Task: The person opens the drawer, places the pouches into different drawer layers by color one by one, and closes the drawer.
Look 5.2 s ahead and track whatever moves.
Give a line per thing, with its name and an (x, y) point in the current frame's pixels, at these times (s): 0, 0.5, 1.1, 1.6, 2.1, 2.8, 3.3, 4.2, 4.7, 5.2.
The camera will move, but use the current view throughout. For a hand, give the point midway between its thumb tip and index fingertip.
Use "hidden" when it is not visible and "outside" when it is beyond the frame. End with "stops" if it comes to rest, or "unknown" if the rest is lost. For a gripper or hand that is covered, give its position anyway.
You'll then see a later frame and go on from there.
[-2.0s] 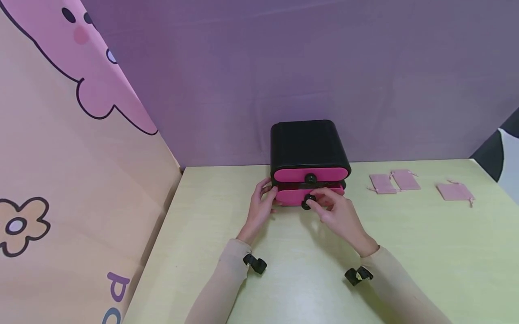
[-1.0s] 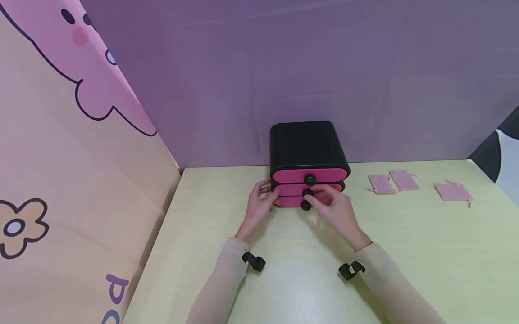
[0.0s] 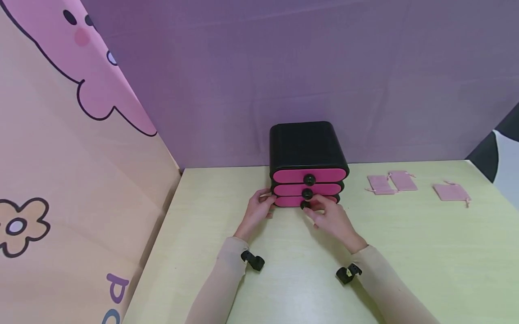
pink drawer with black knob: (305, 202) (305, 202) (304, 205) (305, 206) (305, 207) (306, 210) (306, 213) stops
right hand: (314, 206) (314, 206) (313, 209) (313, 212) (313, 214) (314, 221) (314, 229) (318, 231) (333, 220) (354, 205)

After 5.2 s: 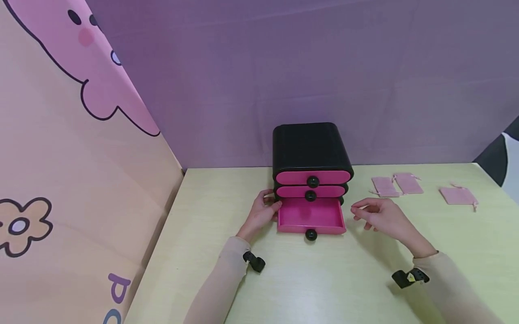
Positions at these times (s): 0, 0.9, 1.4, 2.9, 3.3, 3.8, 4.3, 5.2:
pink drawstring pouch: (385, 186) (385, 186) (382, 184) (386, 191) (383, 195) (376, 199) (358, 208) (338, 214)
right hand: (358, 208) (382, 194) (387, 187) (390, 192) (392, 195) (383, 199) (368, 208) (347, 214)

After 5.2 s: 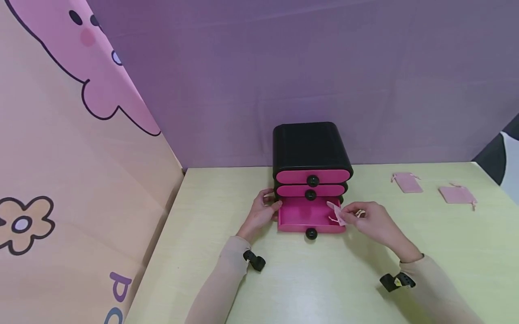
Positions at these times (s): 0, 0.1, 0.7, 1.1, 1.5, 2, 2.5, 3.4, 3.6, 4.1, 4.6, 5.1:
pink drawstring pouch: (337, 213) (334, 212) (319, 212) (316, 212) stops
right hand: (346, 213) (343, 212) (329, 211) (326, 210) (327, 210) (332, 209) (340, 207) (359, 202) (363, 201) (375, 199) (383, 197) (390, 194)

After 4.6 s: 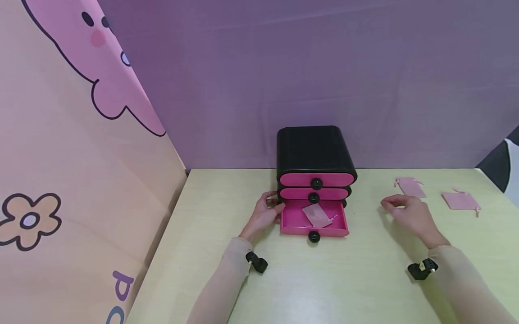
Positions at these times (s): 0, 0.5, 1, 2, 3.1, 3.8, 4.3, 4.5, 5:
pink drawstring pouch: (411, 187) (411, 187) (411, 187) (405, 190) (405, 195) (399, 197) (389, 200) (384, 202) (373, 209)
right hand: (387, 201) (393, 198) (406, 195) (416, 192) (416, 196) (407, 195) (397, 199) (394, 201) (383, 209)

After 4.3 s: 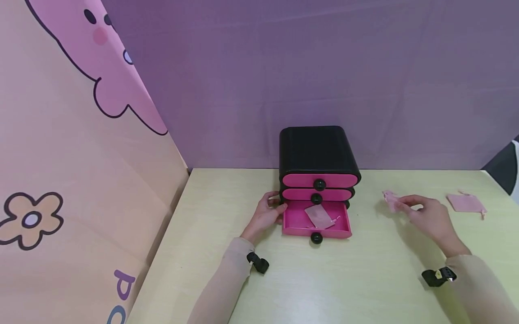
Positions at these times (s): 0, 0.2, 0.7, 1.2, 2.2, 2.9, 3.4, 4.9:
pink drawstring pouch: (392, 202) (388, 203) (377, 210) (364, 215) (332, 216) (319, 219) stops
right hand: (401, 201) (398, 202) (387, 210) (374, 215) (345, 216) (337, 214) (343, 212) (390, 201)

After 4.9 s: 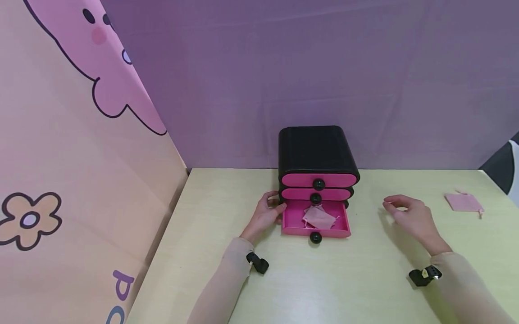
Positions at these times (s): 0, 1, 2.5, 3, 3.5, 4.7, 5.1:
pink drawstring pouch: (464, 202) (464, 202) (454, 204) (448, 208) (447, 210) (425, 209) (412, 211)
right hand: (388, 200) (423, 204) (460, 206) (457, 211) (458, 210) (432, 207) (420, 209)

